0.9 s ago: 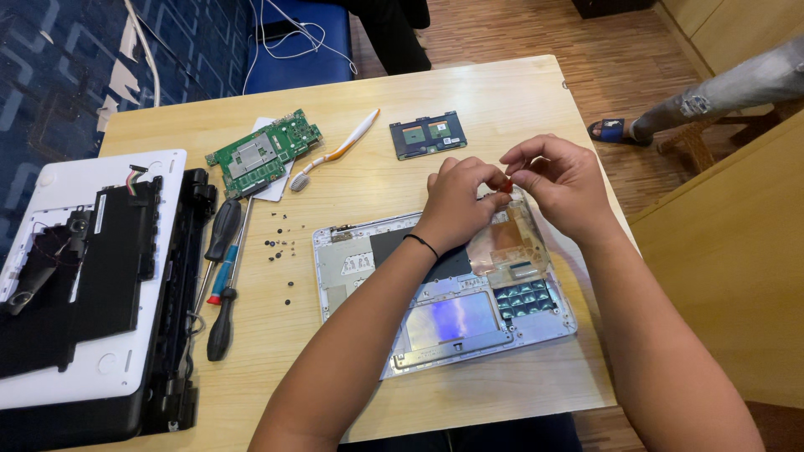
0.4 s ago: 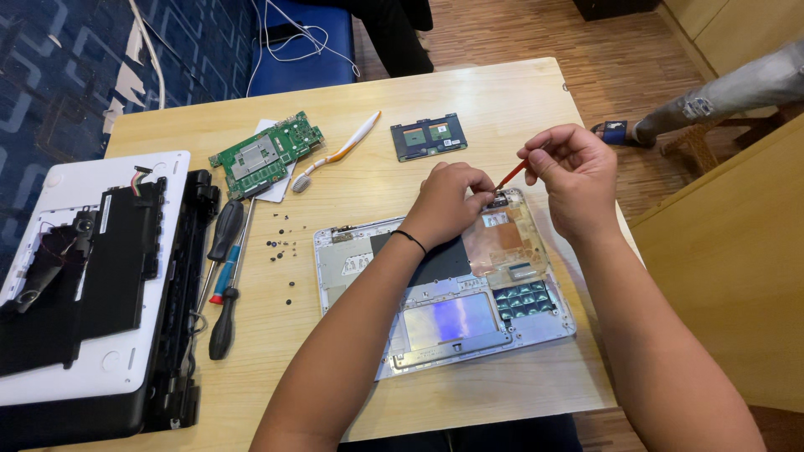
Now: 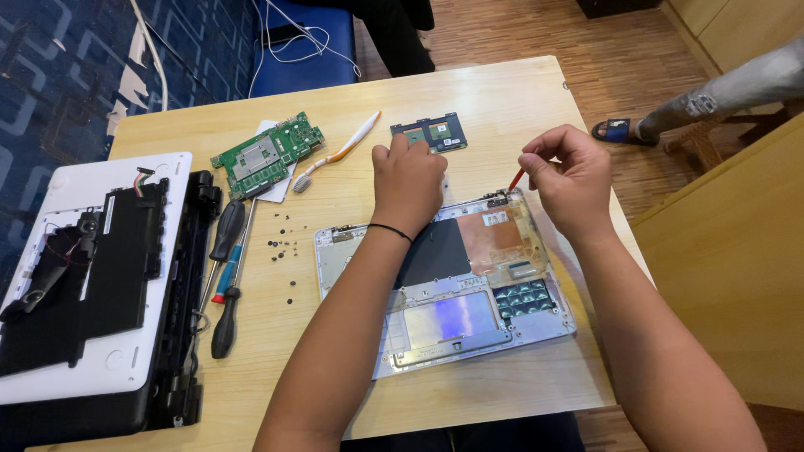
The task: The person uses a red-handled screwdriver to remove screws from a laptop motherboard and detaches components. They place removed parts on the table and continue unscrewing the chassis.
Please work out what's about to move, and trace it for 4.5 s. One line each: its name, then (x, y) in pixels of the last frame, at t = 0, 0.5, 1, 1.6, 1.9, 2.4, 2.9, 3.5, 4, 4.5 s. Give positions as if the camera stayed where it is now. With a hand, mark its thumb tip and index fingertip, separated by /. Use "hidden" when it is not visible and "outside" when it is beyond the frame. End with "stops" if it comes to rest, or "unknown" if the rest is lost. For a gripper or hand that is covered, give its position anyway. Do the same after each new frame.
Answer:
left hand: (436, 175)/(436, 175) (430, 177)/(431, 179) (429, 180)/(434, 182) (503, 191)/(506, 176) (507, 189)/(511, 178) (509, 191)/(512, 182) (512, 199)/(508, 181) (509, 198)/(508, 188) (509, 194)/(505, 185) (499, 192)/(502, 182)
right hand: (523, 153)/(530, 149) (516, 158)/(527, 152) (521, 157)/(533, 155) (518, 157)/(534, 158) (516, 158)/(533, 159) (513, 163)/(527, 163) (504, 174)/(504, 163) (510, 173)/(507, 155) (501, 170)/(496, 158) (522, 152)/(522, 144)

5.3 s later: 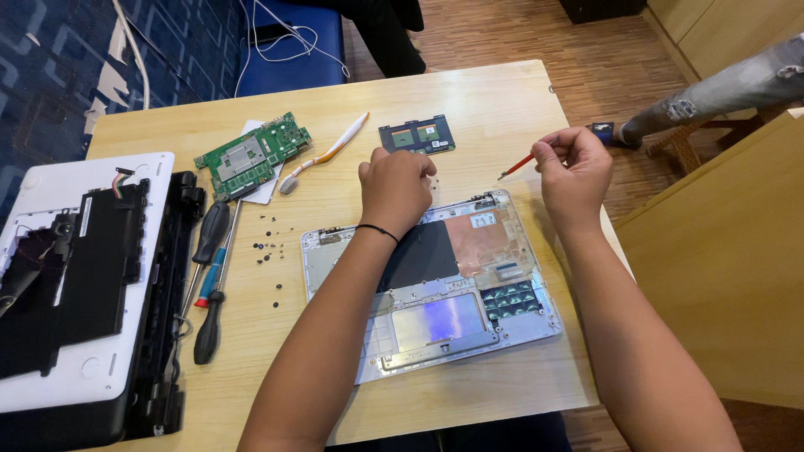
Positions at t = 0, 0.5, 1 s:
red-handled screwdriver: (519, 164) (495, 177) (477, 173)
left hand: (424, 182)/(432, 178) (440, 240)/(438, 223) (317, 245)/(316, 224)
right hand: (538, 140)/(544, 142) (508, 185)/(506, 173) (481, 206)/(486, 199)

